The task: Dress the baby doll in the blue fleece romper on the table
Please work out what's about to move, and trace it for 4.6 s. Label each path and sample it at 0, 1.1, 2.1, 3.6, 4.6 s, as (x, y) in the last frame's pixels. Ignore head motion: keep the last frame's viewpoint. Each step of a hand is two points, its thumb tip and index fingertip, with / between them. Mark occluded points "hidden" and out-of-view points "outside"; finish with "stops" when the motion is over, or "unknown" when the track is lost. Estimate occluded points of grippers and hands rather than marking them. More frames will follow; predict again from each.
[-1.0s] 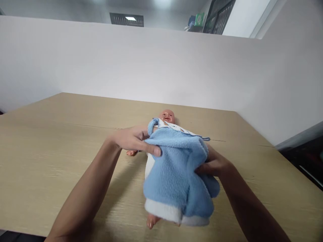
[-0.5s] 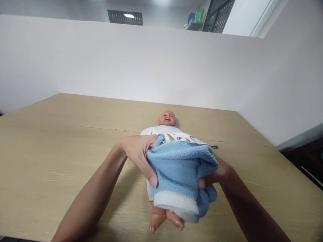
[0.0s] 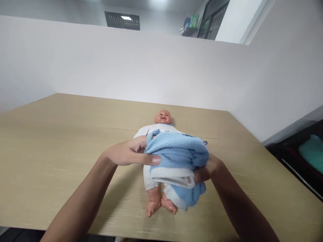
blue fleece romper: (178, 165) (160, 203) (155, 200) (164, 186) (169, 188)
left hand: (159, 163)/(160, 163) (152, 202)/(153, 193) (148, 203)/(148, 199) (158, 171)/(159, 158) (163, 180)/(175, 168)

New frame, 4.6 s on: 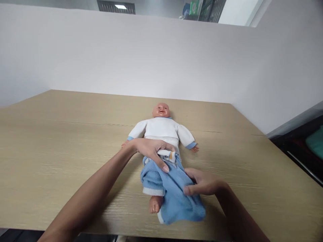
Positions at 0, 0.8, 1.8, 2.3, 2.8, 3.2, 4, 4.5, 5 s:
blue fleece romper: (169, 185) (176, 182) (174, 180) (178, 176) (182, 177) (180, 187) (184, 191) (186, 190) (182, 185)
left hand: (163, 177)/(175, 164) (170, 183)/(172, 180) (172, 177)/(176, 174) (172, 189)/(177, 181) (176, 192)/(184, 184) (169, 207)/(180, 194) (181, 197)/(179, 176) (181, 192)/(179, 172) (181, 187)/(183, 167)
right hand: (183, 190)/(175, 185) (185, 188)/(184, 186) (196, 192)/(181, 188) (196, 181)/(185, 181) (190, 185)/(185, 173) (178, 205)/(180, 189) (191, 199)/(189, 192) (197, 199)/(198, 191) (190, 192)/(191, 178)

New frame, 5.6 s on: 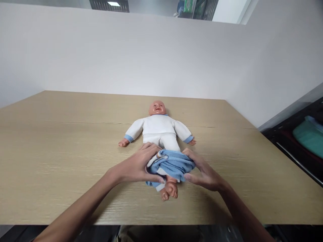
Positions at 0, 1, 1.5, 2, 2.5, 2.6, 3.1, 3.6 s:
blue fleece romper: (171, 165) (162, 164) (159, 161) (159, 155) (156, 158) (157, 158) (155, 154) (153, 158)
baby doll in white clothes: (159, 134) (159, 134) (159, 134) (158, 136) (156, 139) (156, 139) (155, 137) (154, 140)
left hand: (165, 180)/(164, 159) (142, 157)/(149, 151) (143, 144)/(144, 145) (142, 136)/(142, 139) (140, 138)/(142, 140) (139, 140)/(141, 139) (137, 133)/(144, 135) (137, 134)/(141, 133)
right hand: (182, 173)/(179, 163) (175, 146)/(173, 146) (177, 141)/(177, 144) (173, 133)/(173, 136) (174, 138)/(172, 139) (173, 143)/(174, 143) (173, 137)/(169, 136) (172, 139)/(169, 138)

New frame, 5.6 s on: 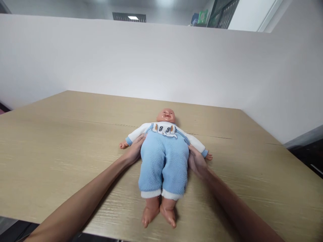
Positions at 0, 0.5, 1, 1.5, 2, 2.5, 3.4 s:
left hand: (148, 135)/(153, 134) (147, 132)/(152, 133) (149, 135)/(153, 135) (148, 133)/(149, 137) (144, 131)/(146, 131) (144, 132)/(146, 132) (138, 130)/(139, 131)
right hand: (186, 144)/(180, 140) (186, 142)/(183, 137) (187, 144)/(186, 145) (185, 134)/(184, 140) (169, 110)/(169, 117) (142, 132)/(139, 132) (150, 127)/(147, 119)

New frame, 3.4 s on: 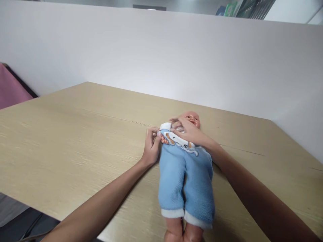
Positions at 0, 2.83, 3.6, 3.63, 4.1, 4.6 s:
right hand: (172, 131)/(169, 122) (190, 130)/(187, 130) (195, 137)/(198, 135) (197, 139)/(201, 136) (230, 174)/(231, 163) (223, 146)/(226, 139)

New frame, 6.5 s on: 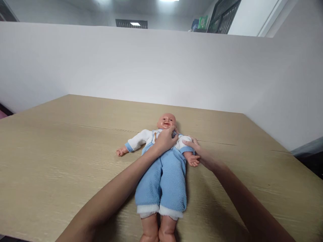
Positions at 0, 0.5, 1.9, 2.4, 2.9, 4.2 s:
left hand: (177, 136)/(178, 134) (179, 138)/(179, 134) (144, 145)/(146, 147) (145, 146)/(147, 148) (144, 147)/(146, 149) (179, 144)/(177, 139)
right hand: (184, 141)/(185, 137) (201, 158)/(202, 150) (185, 149)/(183, 149) (183, 152)/(183, 150) (184, 151)/(181, 150) (198, 161)/(202, 151)

